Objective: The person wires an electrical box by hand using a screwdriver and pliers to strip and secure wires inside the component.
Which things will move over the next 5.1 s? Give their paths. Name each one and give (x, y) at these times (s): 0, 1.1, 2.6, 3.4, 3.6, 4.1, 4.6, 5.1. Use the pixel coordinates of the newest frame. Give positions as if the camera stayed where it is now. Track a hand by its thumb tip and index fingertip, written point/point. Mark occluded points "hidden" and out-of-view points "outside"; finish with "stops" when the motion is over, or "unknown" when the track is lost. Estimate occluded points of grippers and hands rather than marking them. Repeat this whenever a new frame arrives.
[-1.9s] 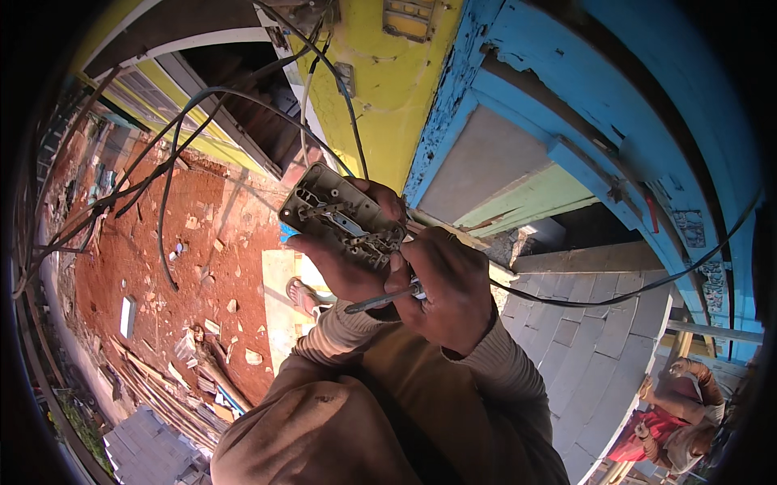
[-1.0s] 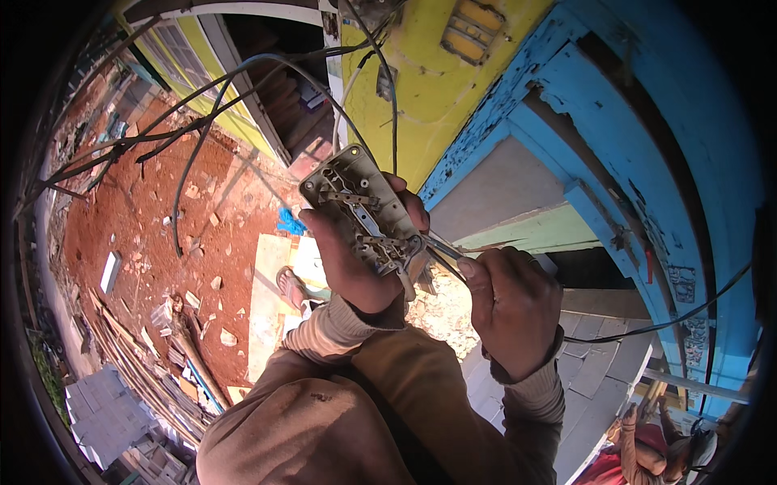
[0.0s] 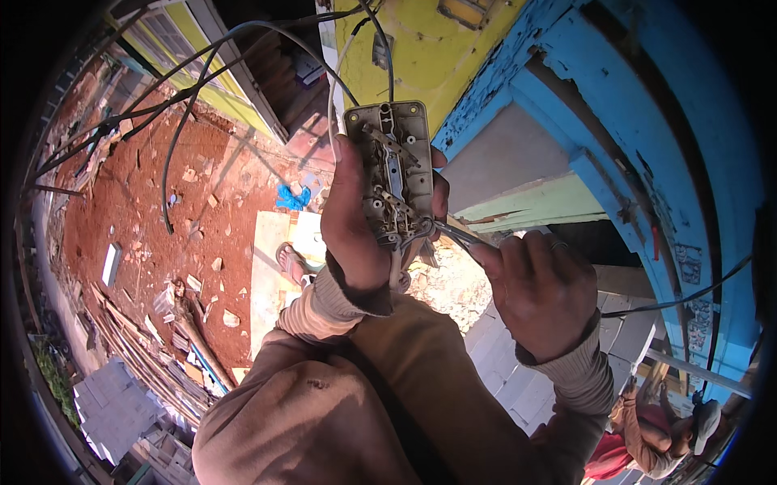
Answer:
open beige socket box with white cord: (391, 172) (393, 181) (409, 182) (405, 169) (408, 171) (408, 171) (419, 173) (414, 173)
screwdriver: (469, 242) (452, 240) (451, 251) (445, 247) (444, 245) (447, 244) (452, 247) (446, 241)
left hand: (322, 146)/(409, 127) (332, 167)/(410, 141) (343, 161)/(436, 152) (348, 147)/(437, 140) (353, 149)/(441, 149) (352, 153)/(439, 147) (363, 148)/(455, 157) (362, 153)/(447, 156)
right hand: (478, 257)/(521, 271) (449, 265)/(459, 251) (451, 270)/(463, 258) (447, 267)/(456, 252) (447, 265)/(456, 252) (451, 262)/(456, 254) (456, 260)/(445, 263) (449, 263)/(457, 252)

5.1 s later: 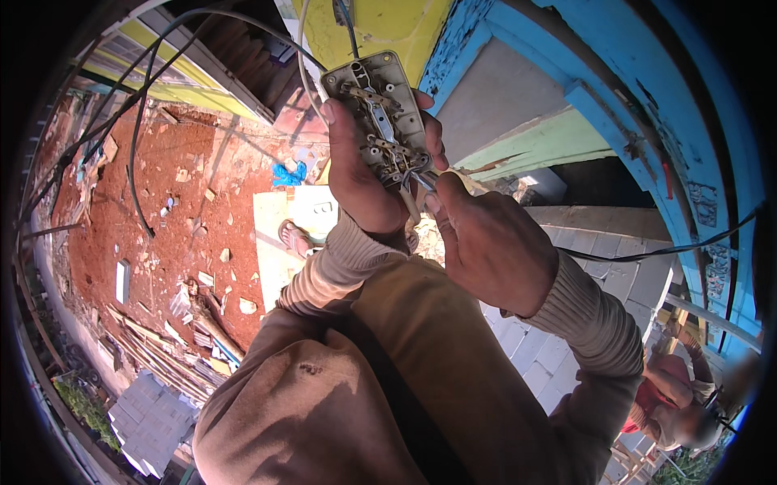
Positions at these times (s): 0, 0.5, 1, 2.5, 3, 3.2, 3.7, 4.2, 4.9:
open beige socket box with white cord: (378, 118) (369, 104) (369, 106) (387, 113) (393, 113) (390, 107) (382, 107) (372, 113) (374, 110)
screwdriver: (431, 188) (429, 180) (426, 179) (445, 170) (448, 166) (442, 157) (432, 177) (421, 178) (420, 168)
left hand: (313, 107)/(414, 92) (299, 98)/(409, 73) (294, 104)/(410, 76) (330, 93)/(411, 85) (339, 94)/(411, 84) (338, 93)/(407, 82) (336, 90)/(419, 89) (312, 108)/(387, 82) (316, 102)/(394, 87)
right hand: (437, 213)/(446, 199) (433, 200)/(441, 198) (429, 194)/(430, 204) (448, 188)/(466, 185) (466, 184)/(474, 178) (457, 175)/(473, 172) (436, 187)/(461, 194) (429, 186)/(448, 200) (424, 176)/(434, 197)

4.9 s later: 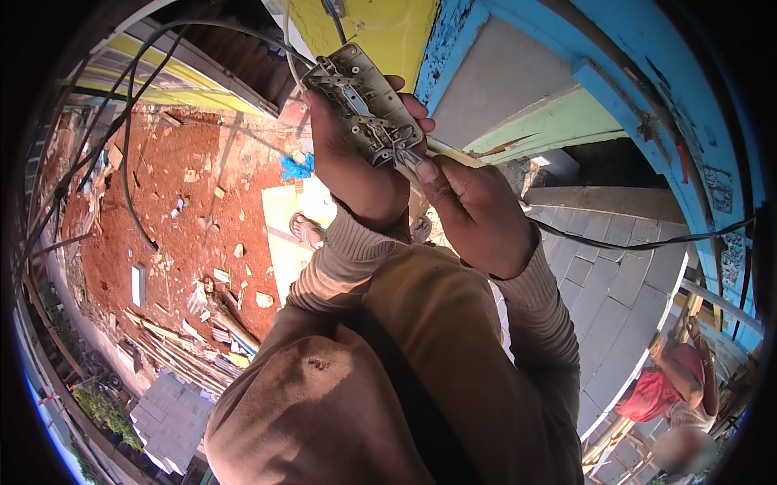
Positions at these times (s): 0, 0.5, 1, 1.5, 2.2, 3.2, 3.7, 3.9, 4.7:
open beige socket box with white cord: (363, 104) (347, 108) (343, 117) (348, 118) (360, 122) (370, 124) (378, 119) (372, 126) (343, 133)
screwdriver: (418, 162) (433, 169) (412, 175) (435, 186) (459, 175) (463, 171) (487, 180) (488, 181) hidden
left hand: (300, 103)/(382, 77) (281, 114)/(357, 69) (277, 127)/(356, 81) (286, 119)/(361, 84) (293, 122)/(377, 94) (298, 133)/(382, 96) (322, 118)/(399, 99) (340, 141)/(377, 107) (356, 167)/(349, 145)
right hand: (421, 171)/(435, 192) (437, 174)/(450, 203) (414, 185)/(443, 205) (406, 183)/(434, 197) (402, 176)/(410, 189) (402, 192)/(405, 183) (427, 177)/(423, 163) (430, 178)/(428, 169) (389, 180)/(394, 168)

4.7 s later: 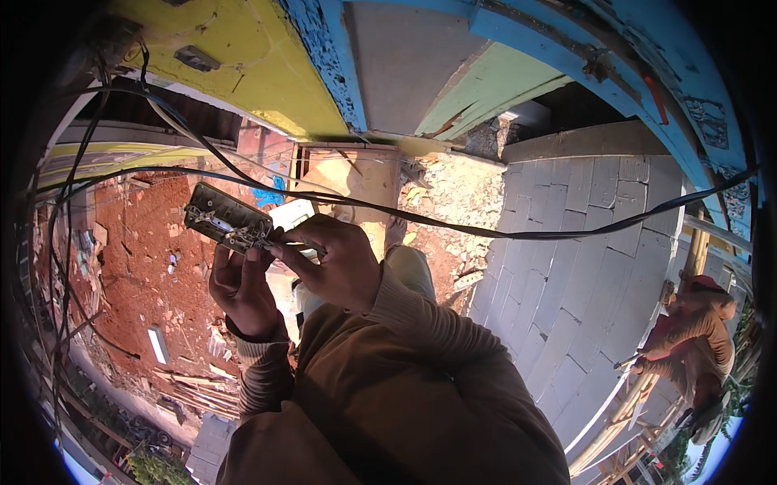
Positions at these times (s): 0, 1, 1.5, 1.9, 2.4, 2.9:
open beige socket box with white cord: (228, 219) (196, 232) (192, 239) (201, 236) (211, 232) (219, 236)
screwdriver: hidden (437, 248) (463, 225) (496, 167) (454, 192) (425, 181)
left hand: (250, 248)/(240, 226) (217, 247)/(212, 234) (211, 255)/(207, 240) (219, 246)/(215, 235) (230, 238)/(226, 228) (236, 241)/(232, 232)
right hand: (281, 253)/(286, 234) (426, 250)/(428, 253) (455, 226)/(457, 225) (485, 161)/(488, 160) (437, 175)/(440, 177) (413, 180)/(420, 183)

